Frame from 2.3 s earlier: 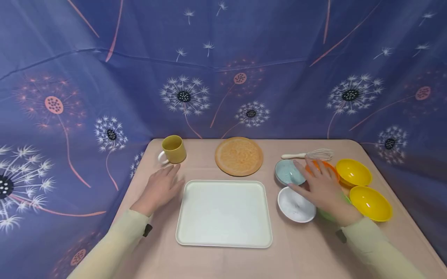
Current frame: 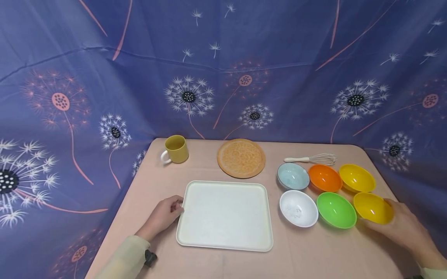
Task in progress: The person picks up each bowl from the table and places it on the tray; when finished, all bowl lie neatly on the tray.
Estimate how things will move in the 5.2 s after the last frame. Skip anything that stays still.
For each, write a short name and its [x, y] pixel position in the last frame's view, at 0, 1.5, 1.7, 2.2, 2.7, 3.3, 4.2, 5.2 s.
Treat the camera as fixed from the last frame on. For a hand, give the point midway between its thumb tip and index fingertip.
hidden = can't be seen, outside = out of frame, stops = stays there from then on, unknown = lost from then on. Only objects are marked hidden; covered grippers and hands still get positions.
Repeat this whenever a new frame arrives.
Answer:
yellow bowl: [373, 208] [352, 186] [341, 182] [313, 173] [288, 169] [255, 174] [214, 184] [192, 187]
right hand: [382, 211] [361, 187] [349, 182] [319, 174] [295, 170] [260, 175] [219, 184] [196, 187]

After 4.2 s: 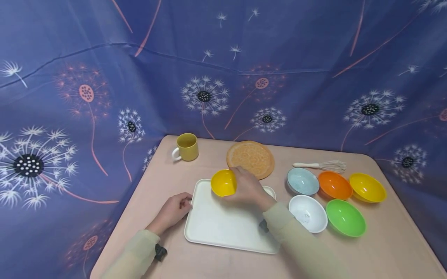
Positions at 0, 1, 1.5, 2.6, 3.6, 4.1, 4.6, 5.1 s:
yellow bowl: [224, 184] [202, 185] stops
yellow bowl: [367, 188] [367, 188] [367, 188] [367, 188] [367, 188] [376, 184] [380, 183] [370, 177]
right hand: [230, 184] [207, 186] [213, 183] [358, 177] [374, 186] [376, 186] [383, 185] [368, 179]

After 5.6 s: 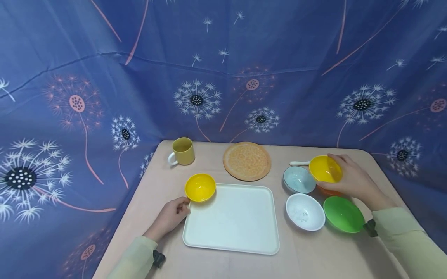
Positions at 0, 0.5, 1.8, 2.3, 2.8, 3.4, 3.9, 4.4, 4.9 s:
yellow bowl: [325, 170] [290, 175] [214, 222] [196, 231] [191, 231] stops
right hand: [330, 170] [293, 175] [214, 224] [196, 233] [189, 233] [203, 225] [256, 213] [334, 207] [349, 213]

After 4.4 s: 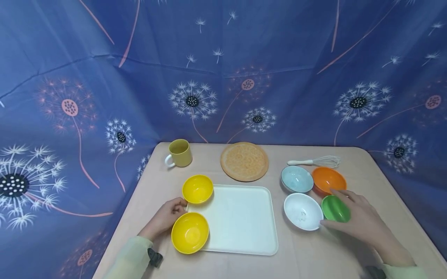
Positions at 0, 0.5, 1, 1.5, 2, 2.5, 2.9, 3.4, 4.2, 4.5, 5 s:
green bowl: [338, 210] [338, 210] [339, 213] [341, 212] [341, 204] [315, 191] [280, 185] [251, 185] [230, 190] stops
right hand: [332, 206] [347, 212] [345, 214] [348, 212] [344, 203] [317, 190] [286, 184] [256, 185] [234, 190] [232, 190] [231, 191]

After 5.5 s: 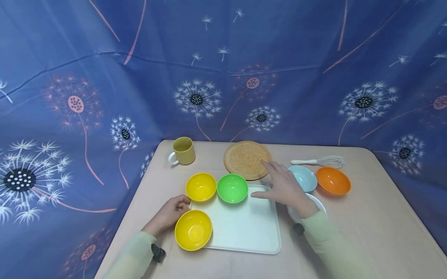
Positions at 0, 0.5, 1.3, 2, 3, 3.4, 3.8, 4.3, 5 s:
orange bowl: [333, 181] [333, 181] [333, 181] [334, 179] [326, 170] [310, 173] [287, 183] [262, 198] [234, 221]
right hand: [262, 178] [325, 173] [341, 182] [339, 181] [331, 171] [315, 174] [291, 182] [265, 199] [236, 223]

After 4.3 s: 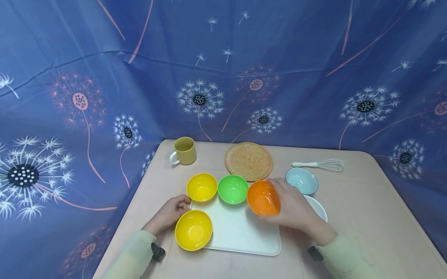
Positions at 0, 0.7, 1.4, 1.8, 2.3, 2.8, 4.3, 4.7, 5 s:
orange bowl: [264, 199] [235, 222] [229, 228] stops
white bowl: [316, 209] [316, 209] [316, 209] [316, 209] [316, 209] [308, 212] [280, 220] [268, 229] [268, 229]
right hand: [267, 200] [237, 224] [231, 229] [235, 228] [292, 207] [310, 214] [283, 223] [269, 230] [269, 230]

